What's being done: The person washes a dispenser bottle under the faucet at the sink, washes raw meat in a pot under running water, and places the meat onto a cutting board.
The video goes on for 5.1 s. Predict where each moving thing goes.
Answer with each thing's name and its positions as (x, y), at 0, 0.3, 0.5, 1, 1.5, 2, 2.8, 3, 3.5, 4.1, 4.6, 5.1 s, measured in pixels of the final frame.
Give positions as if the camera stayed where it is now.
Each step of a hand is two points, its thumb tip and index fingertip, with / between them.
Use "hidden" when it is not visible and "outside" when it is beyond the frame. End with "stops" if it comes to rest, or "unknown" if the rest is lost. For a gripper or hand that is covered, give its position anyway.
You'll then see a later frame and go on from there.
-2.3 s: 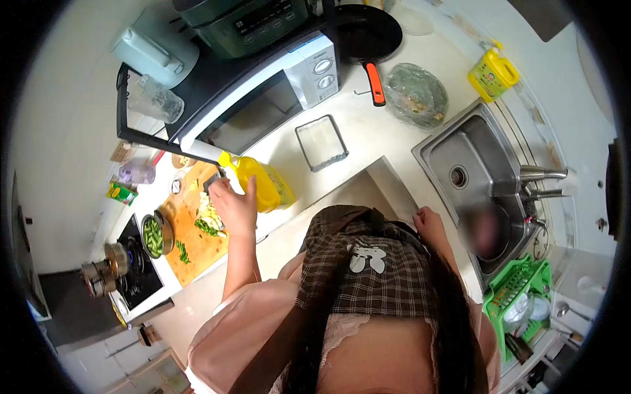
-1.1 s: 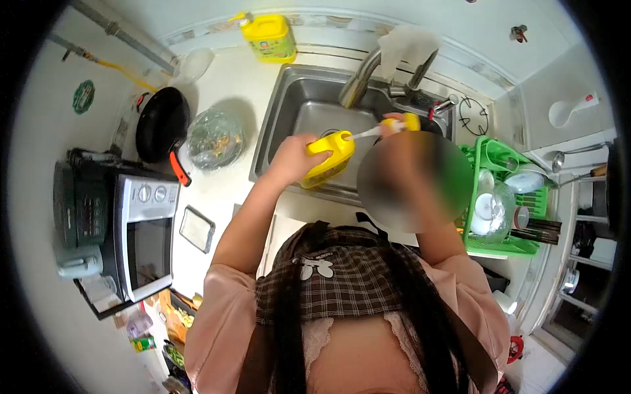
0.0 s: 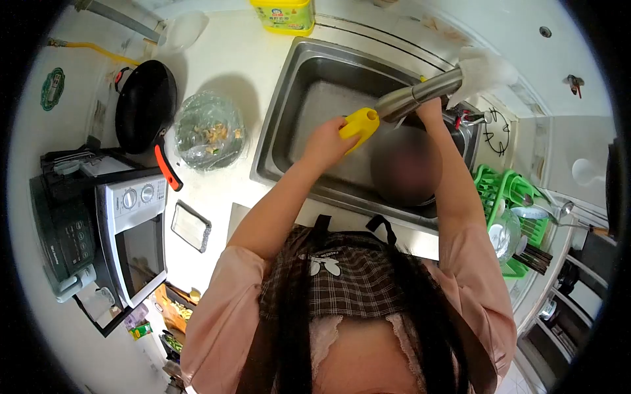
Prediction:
right hand: (413, 92)/(417, 85) (412, 92)/(416, 82) (411, 91)/(415, 81) (413, 88)/(423, 82) (410, 81)/(420, 79) stops

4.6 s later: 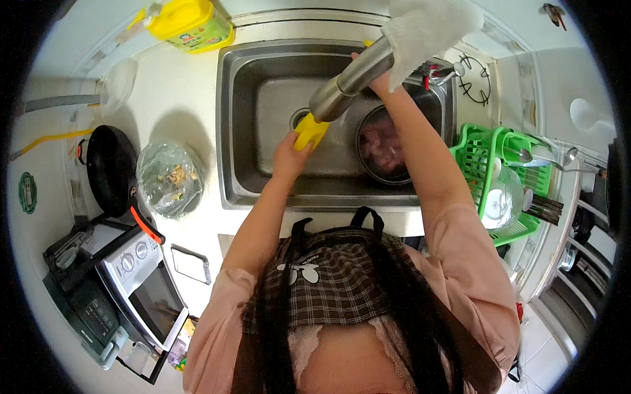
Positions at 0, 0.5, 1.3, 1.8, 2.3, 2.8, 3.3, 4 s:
right hand: (346, 57)/(359, 45) (345, 58)/(355, 46) (349, 62)/(365, 55) (345, 61)/(361, 49) (346, 58)/(360, 53) (343, 61)/(357, 54) (346, 62)/(358, 55) (357, 69)/(358, 54)

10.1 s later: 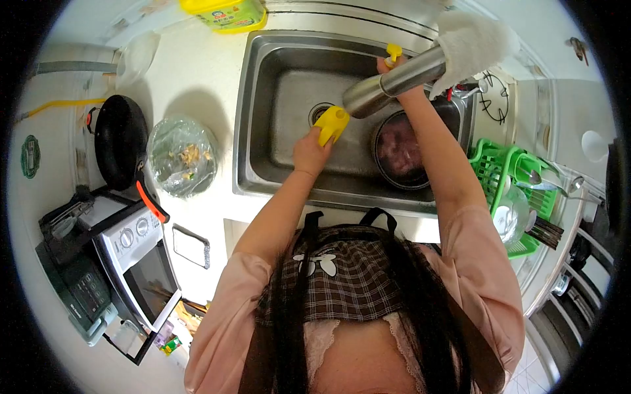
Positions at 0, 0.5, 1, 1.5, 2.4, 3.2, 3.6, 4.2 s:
yellow detergent bottle: (331, 125) (331, 125) (325, 137) (315, 146) (310, 146) (312, 153) (309, 154) (303, 155)
yellow pump head with white tube: (394, 50) (395, 51) (401, 59) (372, 159) (328, 128) (334, 138) (327, 145) (322, 130)
left hand: (332, 138)/(321, 130) (332, 138)/(320, 131) (324, 150)/(314, 143) (317, 159)/(304, 147) (313, 158)/(303, 151) (314, 166)/(306, 157) (311, 168)/(303, 157) (305, 169)/(293, 157)
right hand: (378, 60)/(394, 52) (376, 60)/(393, 56) (381, 65)/(386, 61) (349, 159)/(355, 143) (323, 145)/(326, 127) (329, 150)/(334, 134) (325, 159)/(326, 140) (315, 150)/(319, 133)

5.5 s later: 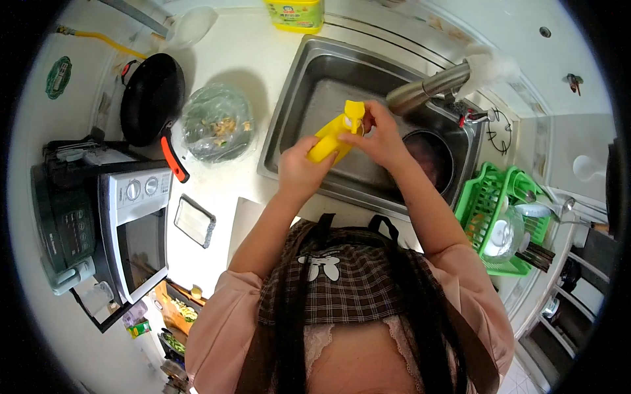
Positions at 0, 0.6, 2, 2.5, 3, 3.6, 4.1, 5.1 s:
yellow detergent bottle: (332, 141) (329, 141) (330, 139) (329, 139) (333, 139) (329, 122) (347, 124) (348, 138)
yellow pump head with white tube: (354, 110) (346, 112) (349, 103) (355, 110) (360, 113) (343, 89) (344, 48) (341, 103)
left hand: (334, 154)/(323, 144) (332, 151)/(323, 143) (332, 152)/(322, 144) (329, 153)/(320, 144) (334, 155)/(324, 145) (333, 144)/(318, 129) (283, 151)/(278, 139) (321, 162)/(320, 154)
right hand: (349, 133)/(354, 107) (351, 133)/(347, 110) (345, 128)/(348, 107) (356, 132)/(343, 115) (359, 138)/(350, 111) (336, 133)/(353, 120) (360, 121)/(363, 91) (355, 141)/(357, 125)

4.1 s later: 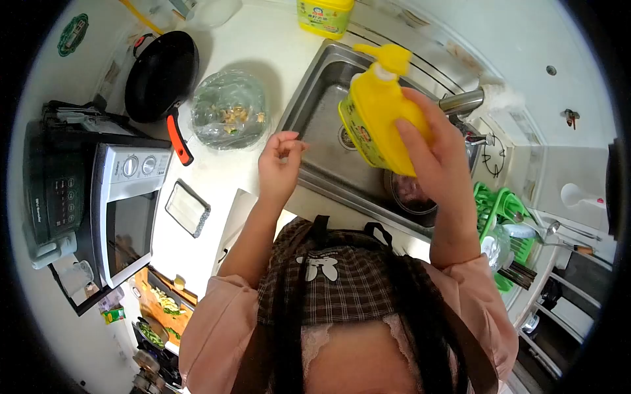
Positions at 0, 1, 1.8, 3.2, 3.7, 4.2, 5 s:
yellow detergent bottle: (383, 126) (363, 143) (339, 111) (345, 119) (360, 146) (371, 138) (369, 152)
yellow pump head with white tube: (391, 59) (361, 108) (336, 75) (359, 89) (365, 119) (372, 110) (374, 128)
left hand: (302, 146)/(299, 133) (333, 162)/(333, 154) (311, 176)/(310, 171) (307, 155)/(307, 148) (341, 122)/(346, 128) (369, 118)/(366, 113) (372, 128)/(368, 117)
right hand: (397, 125)/(399, 99) (370, 146)/(373, 132) (341, 112)/(351, 97) (360, 121)/(368, 106) (365, 145)/(378, 133) (432, 107)/(441, 102) (374, 141)/(371, 140)

